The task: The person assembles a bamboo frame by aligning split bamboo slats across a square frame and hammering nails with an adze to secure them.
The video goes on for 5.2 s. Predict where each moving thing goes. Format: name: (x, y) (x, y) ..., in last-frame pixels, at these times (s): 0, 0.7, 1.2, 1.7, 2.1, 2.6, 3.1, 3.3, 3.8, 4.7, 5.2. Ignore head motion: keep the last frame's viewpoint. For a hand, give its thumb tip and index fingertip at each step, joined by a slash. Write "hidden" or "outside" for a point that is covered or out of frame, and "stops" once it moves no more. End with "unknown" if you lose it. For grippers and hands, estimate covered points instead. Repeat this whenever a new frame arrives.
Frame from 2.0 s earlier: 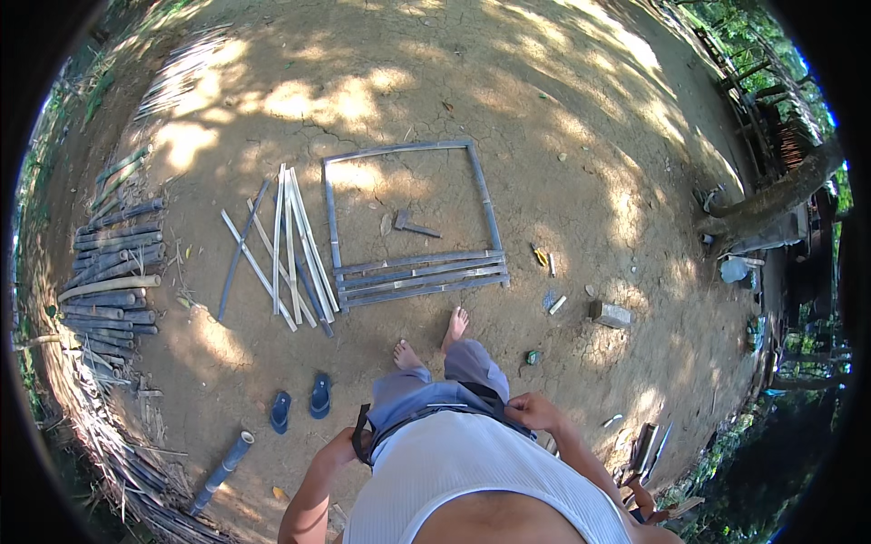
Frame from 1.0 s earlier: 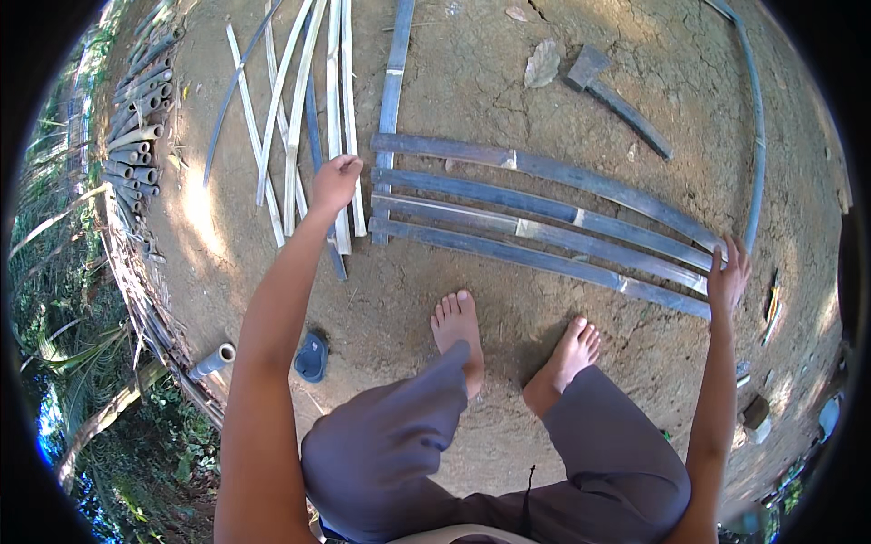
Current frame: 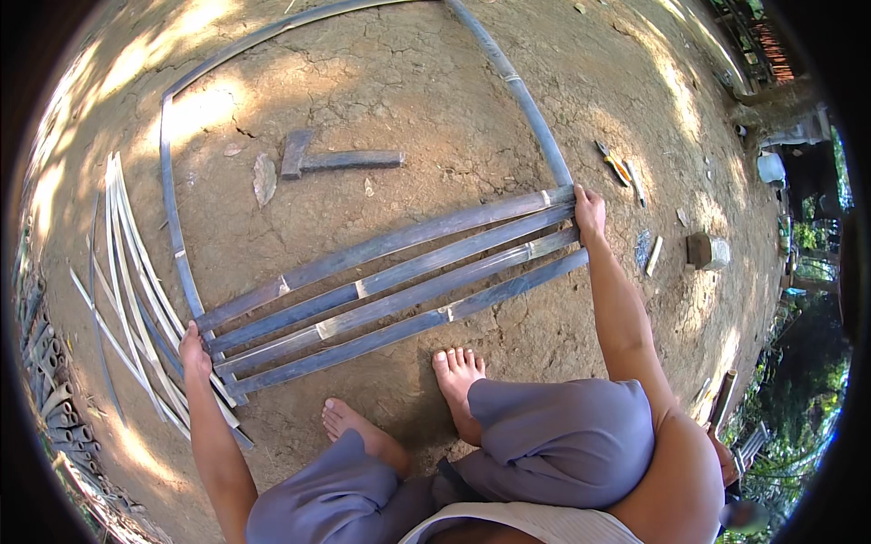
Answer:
dark split bamboo slat: (388, 242) (393, 252) (389, 252) (407, 246) (403, 246) (400, 260) (399, 256) (412, 251) (402, 254) (373, 241) (373, 241)
left hand: (193, 316)/(201, 315) (214, 303)/(218, 304) (195, 313)/(199, 308) (211, 302)/(214, 300) (214, 301)/(216, 302) (209, 309)/(214, 308) (207, 311)/(211, 310) (219, 298)/(222, 300) (210, 304)/(213, 303) (207, 348)/(201, 319) (214, 339)/(209, 319)
right hand: (578, 186)/(579, 195) (594, 216)/(598, 217) (583, 216)/(580, 213) (598, 216)/(598, 216) (597, 216)/(597, 220) (600, 222)/(598, 222) (594, 219)/(592, 219) (606, 221)/(604, 221) (595, 221)/(593, 222) (426, 167)/(425, 157) (641, 261)/(644, 259)

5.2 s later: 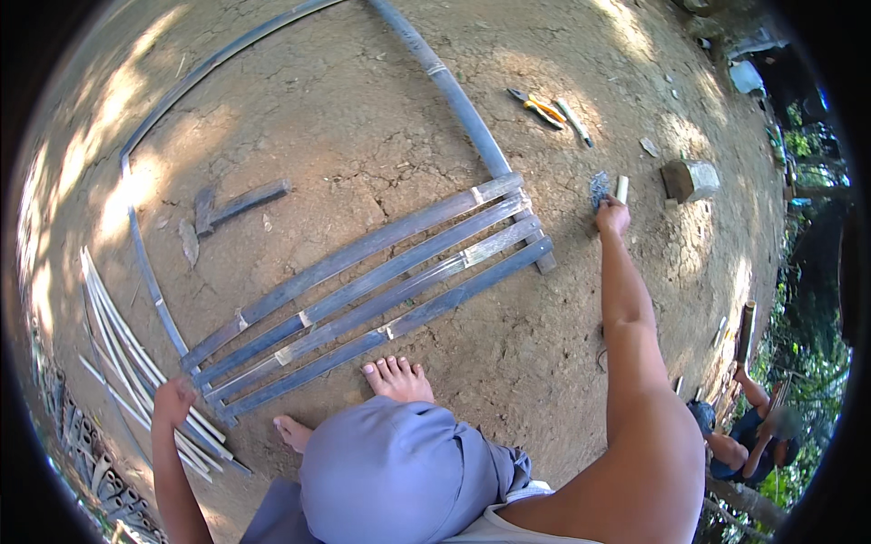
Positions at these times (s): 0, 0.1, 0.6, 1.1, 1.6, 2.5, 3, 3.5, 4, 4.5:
left hand: (191, 398)/(184, 382) (181, 373)/(173, 356) (299, 240)/(293, 223) (364, 249)/(362, 228) (358, 255)/(355, 236) (252, 414)/(239, 400) (359, 518)/(341, 509) outside outside outside
right hand: (601, 199)/(606, 195) (594, 200)/(598, 197) (612, 203)/(613, 204) (549, 229)/(549, 231) (548, 230)/(548, 230) (130, 494)/(112, 476) unknown

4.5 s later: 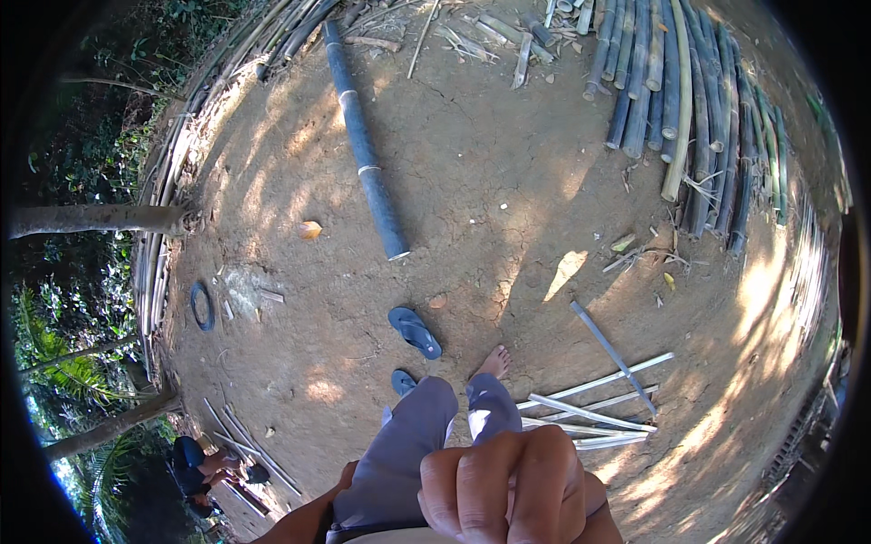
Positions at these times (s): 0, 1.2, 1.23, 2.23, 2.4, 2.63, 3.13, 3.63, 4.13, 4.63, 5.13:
short pale bamboo piece: (490, 33) (490, 33) (490, 33) (455, 1) (438, 35) (388, 75) (340, 202) (335, 311) (255, 434) (295, 487) outside
left hand: (390, 463)/(388, 458) (509, 58)/(498, 67) (511, 55)/(499, 64) (486, 40)/(500, 39) (473, 71)/(490, 67) (437, 123)/(455, 106) (397, 192)/(411, 161) (360, 281)/(361, 244) (363, 413)/(378, 398) (303, 519)/(310, 508) outside
right hand: outside (552, 52)/(553, 60) (554, 49)/(554, 57) (485, 28)/(483, 34) (474, 55)/(476, 60) (452, 77)/(459, 81) (391, 20)/(386, 20) (349, 290)/(358, 288) (268, 421)/(262, 418) (270, 483)/(272, 481) outside

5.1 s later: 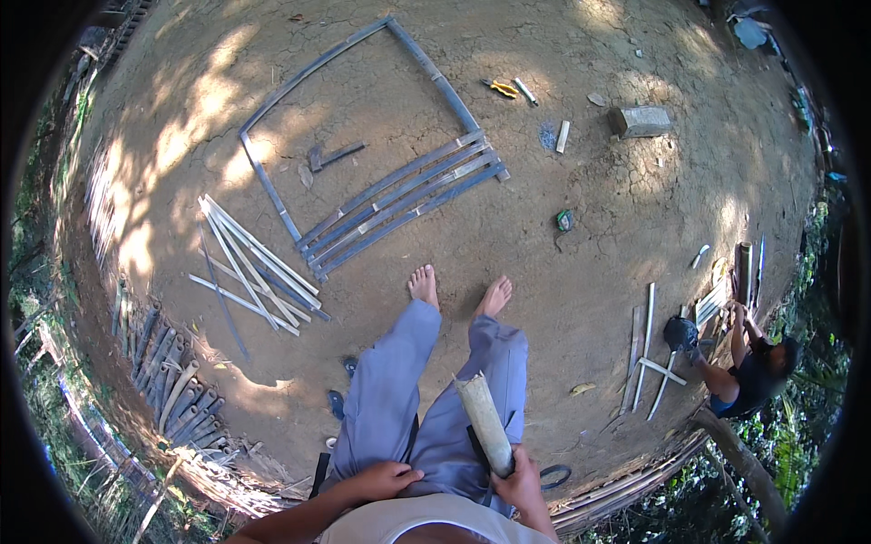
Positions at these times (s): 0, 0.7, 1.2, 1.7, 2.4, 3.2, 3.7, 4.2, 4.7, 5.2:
dark split bamboo slat: (385, 181) (385, 181) (399, 180) (400, 178) (398, 178) (402, 174) stops
short pale bamboo piece: (487, 428) (518, 127) (497, 131) (500, 135) (496, 132) (517, 136) stops
left hand: (421, 477)/(409, 484) (465, 140)/(455, 131) (470, 142)/(466, 138) (471, 142)/(465, 136) (470, 141)/(462, 139) (469, 146)/(464, 137) (470, 145)/(466, 136) (469, 145)/(464, 135) (468, 130)/(457, 119) (492, 171)/(498, 169)
right hand: (491, 471)/(504, 450) (534, 155)/(537, 139) (511, 151)/(510, 136) (510, 153)/(505, 138) (510, 150)/(504, 135) (484, 133)/(484, 130) stops

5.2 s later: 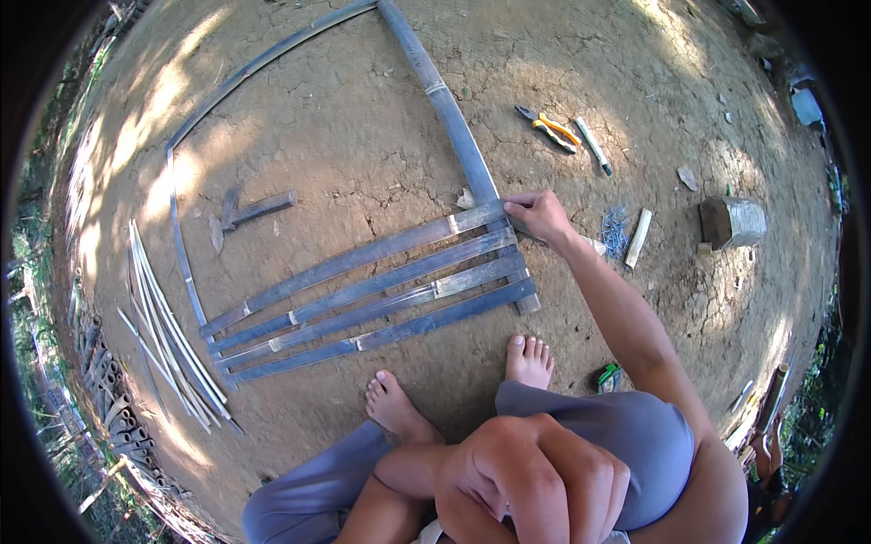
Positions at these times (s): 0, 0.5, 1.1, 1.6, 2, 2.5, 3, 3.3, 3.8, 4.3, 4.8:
dark split bamboo slat: (351, 258) (350, 261) (350, 262) (334, 268) stops
adze with dark handle: (253, 209) (253, 209) (253, 209) (253, 212) (252, 204) (562, 126) (533, 215) (526, 217) stops
small metal nails: hidden (479, 210) (504, 205) (505, 206) (505, 208) (506, 210) (504, 211) (498, 211) (499, 212) hidden hidden
left hand: outside/(564, 540) (487, 210)/(485, 205) (500, 211)/(500, 203) (498, 208)/(491, 194) (510, 204)/(510, 204) (505, 209)/(504, 205) (500, 211)/(497, 209) (500, 214)/(494, 211) (503, 212)/(498, 211) (452, 186)/(452, 173) (459, 189)/(454, 185)
right hand: (507, 206)/(503, 199) (505, 207)/(503, 200) (519, 202)/(518, 194) (300, 210)/(283, 190) (266, 208)/(280, 200) (561, 163)/(564, 144) (543, 243)/(551, 209) (543, 248)/(551, 214) (542, 243)/(550, 211) (546, 254)/(554, 217) (538, 247)/(546, 216)

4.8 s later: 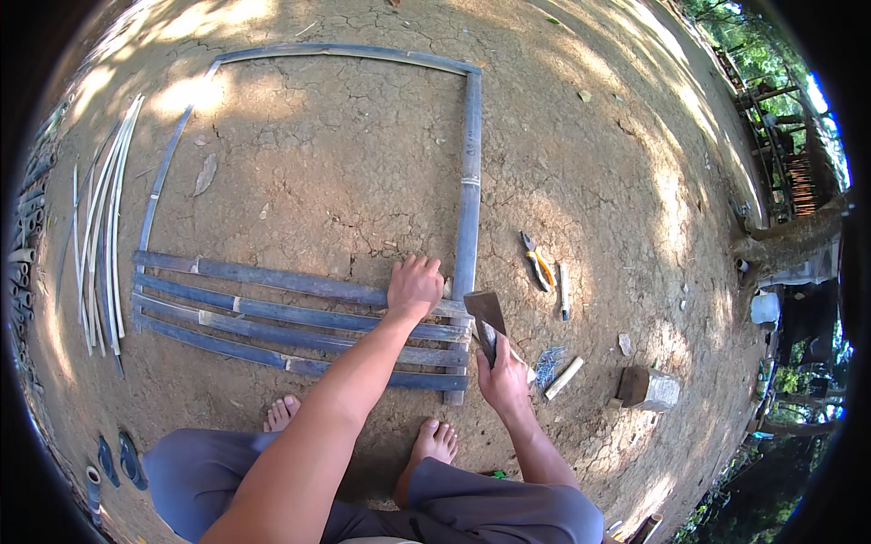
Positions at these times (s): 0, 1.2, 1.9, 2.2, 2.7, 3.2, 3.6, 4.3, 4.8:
adze with dark handle: (487, 333) (519, 330) (495, 322) (486, 333) (482, 330) (511, 336) (494, 382) (491, 407) (491, 407)
left hand: (436, 274)/(433, 268) (429, 271)/(425, 264) (433, 270)/(428, 263) (439, 270)/(434, 263) (435, 272)/(430, 265) (434, 270)/(431, 258) (427, 266)/(424, 255) (384, 296)/(389, 285) (164, 368)/(162, 364)
right hand: (481, 354)/(499, 332) (498, 346)/(522, 323) (491, 348)/(509, 329) (488, 355)/(500, 336) (482, 352)/(499, 334) (489, 347)/(510, 325) (473, 401)/(492, 390) (550, 360)/(553, 350) (575, 328)/(575, 327)

